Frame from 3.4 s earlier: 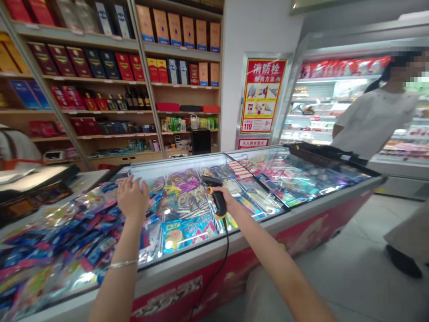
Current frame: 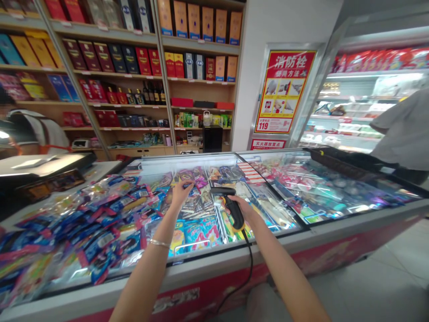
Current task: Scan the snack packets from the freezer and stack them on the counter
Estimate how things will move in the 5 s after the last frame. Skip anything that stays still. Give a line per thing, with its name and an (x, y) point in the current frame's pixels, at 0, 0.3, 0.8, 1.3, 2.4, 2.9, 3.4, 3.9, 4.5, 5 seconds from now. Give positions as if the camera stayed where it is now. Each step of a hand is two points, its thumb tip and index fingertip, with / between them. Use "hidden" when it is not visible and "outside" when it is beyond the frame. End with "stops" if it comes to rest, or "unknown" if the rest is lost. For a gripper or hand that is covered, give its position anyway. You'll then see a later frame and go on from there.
black and yellow barcode scanner: (231, 205) (231, 205) (231, 205) (231, 206) (172, 198) (166, 206) (168, 209) (223, 197) (321, 205) (328, 205)
blue and pink snack packet: (185, 184) (186, 184) (186, 185) (185, 185) (80, 183) (76, 197) (69, 204) (171, 195) (261, 187) (294, 195)
left hand: (193, 184)/(194, 183) (193, 184)/(194, 184) (193, 185)/(192, 185) (193, 184)/(193, 185) (88, 186)/(85, 175) (84, 195)/(73, 189) (77, 199)/(68, 193) unknown
right hand: (228, 197)/(223, 202) (229, 198)/(223, 202) (229, 199)/(222, 201) (229, 198)/(223, 202) (166, 189)/(164, 194) (159, 199)/(159, 204) (160, 202)/(158, 205) (216, 192)/(215, 192) (312, 196)/(312, 197) (322, 197)/(323, 198)

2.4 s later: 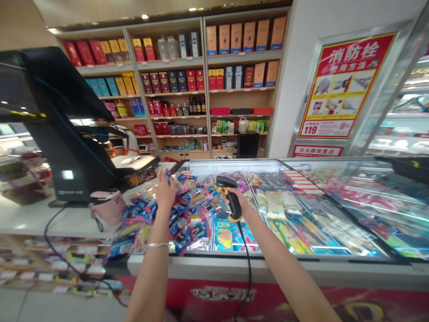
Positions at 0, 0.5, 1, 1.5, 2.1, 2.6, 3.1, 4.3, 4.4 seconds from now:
black and yellow barcode scanner: (231, 197) (224, 203) (225, 206) (281, 203) outside outside outside (308, 206) (305, 205)
blue and pink snack packet: (168, 176) (163, 186) (160, 190) (231, 194) (327, 198) (377, 214) (370, 211) (254, 188) (246, 188)
left hand: (172, 179)/(170, 170) (169, 186)/(161, 180) (165, 188)/(159, 182) unknown
right hand: (227, 188)/(224, 192) (219, 196)/(218, 200) (218, 199)/(217, 202) (273, 196)/(273, 196) (414, 219)/(414, 220) outside outside (306, 198)/(307, 199) unknown

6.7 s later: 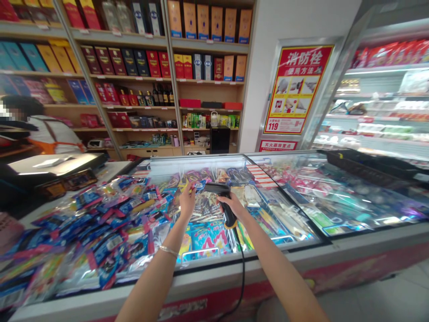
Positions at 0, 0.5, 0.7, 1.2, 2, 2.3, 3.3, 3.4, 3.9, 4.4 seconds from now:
black and yellow barcode scanner: (223, 201) (217, 198) (201, 201) (178, 203) (177, 210) (177, 211) (214, 200) (214, 198) (204, 204) (202, 212)
blue and pink snack packet: (196, 186) (169, 177) (125, 180) hidden hidden hidden hidden hidden hidden hidden
clear yellow snack packet: hidden hidden hidden hidden hidden (111, 190) (149, 182) (156, 183) (167, 191) (173, 195)
left hand: (195, 189)/(196, 183) (164, 181)/(168, 174) (121, 187)/(125, 178) (82, 187)/(77, 181) (93, 187)/(85, 183) (121, 194)/(109, 186) (150, 177)/(143, 168) (158, 178)/(155, 176) (165, 182)/(166, 182) (176, 188)/(175, 190)
right hand: (218, 197)/(218, 198) (210, 191)/(211, 191) (194, 193)/(196, 193) (171, 197)/(170, 200) (170, 200)/(168, 207) (170, 200)/(169, 205) (210, 191)/(205, 198) (211, 190)/(206, 196) (198, 205)/(199, 206) (195, 214)/(199, 214)

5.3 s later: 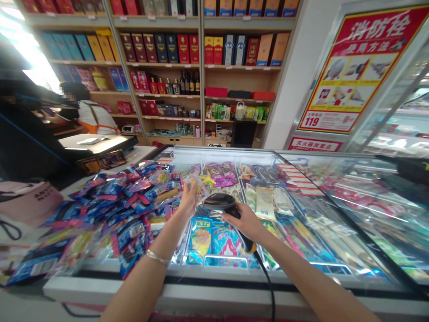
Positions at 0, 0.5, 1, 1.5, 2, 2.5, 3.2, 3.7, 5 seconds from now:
black and yellow barcode scanner: (228, 210) (239, 205) (331, 235) (381, 237) (375, 233) (292, 210) (224, 212) (229, 210) (224, 210)
clear yellow snack packet: (195, 186) (196, 190) (257, 201) (290, 200) (296, 203) (301, 205) (310, 208) stops
clear yellow snack packet: hidden hidden hidden hidden hidden hidden (170, 188) (187, 182) (194, 182)
left hand: (197, 180)/(195, 180) (201, 180)/(199, 184) (268, 212)/(264, 198) (305, 220)/(307, 209) (315, 223)/(312, 207) (209, 185)/(210, 178) (168, 200)/(175, 196) (194, 189)/(194, 181) (198, 177)/(196, 175)
right hand: (221, 214)/(225, 216) (233, 197)/(232, 202) (327, 220)/(318, 226) (382, 225)/(372, 224) (375, 227)/(370, 225) (287, 199)/(282, 202) (220, 201)/(215, 213) (225, 198)/(222, 208) (216, 213)/(219, 217)

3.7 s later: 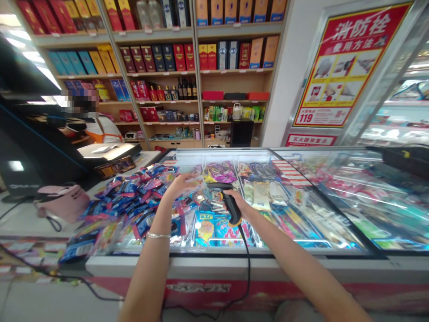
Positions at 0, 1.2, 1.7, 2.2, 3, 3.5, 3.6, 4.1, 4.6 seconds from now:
black and yellow barcode scanner: (228, 200) (223, 200) (223, 199) (223, 198) (222, 197) (222, 197) (225, 198) (283, 202) (352, 219)
clear yellow snack packet: (191, 180) (197, 180) (194, 181) (194, 181) (195, 180) (194, 179) (194, 179) (226, 179) hidden
left hand: (197, 185)/(196, 178) (200, 175)/(198, 173) (198, 174)/(195, 173) (197, 174)/(194, 174) (197, 174)/(194, 172) (196, 174)/(194, 172) (197, 173)/(194, 171) (232, 185)/(229, 173) unknown
right hand: (224, 191)/(222, 199) (217, 203)/(219, 206) (218, 201)/(220, 204) unknown

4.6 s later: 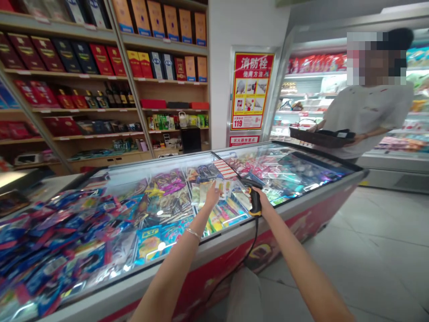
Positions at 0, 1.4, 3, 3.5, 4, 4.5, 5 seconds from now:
black and yellow barcode scanner: (254, 194) (202, 198) (153, 210) (153, 212) (158, 205) (235, 204) (256, 196)
blue and pink snack packet: hidden hidden hidden (128, 212) (165, 207) (200, 202) (225, 197)
right hand: (252, 187)/(249, 190) (190, 195)/(191, 196) (144, 216)/(146, 216) (145, 218)/(147, 219) (146, 206)/(149, 205) (226, 199)/(228, 199) (250, 190)/(252, 192)

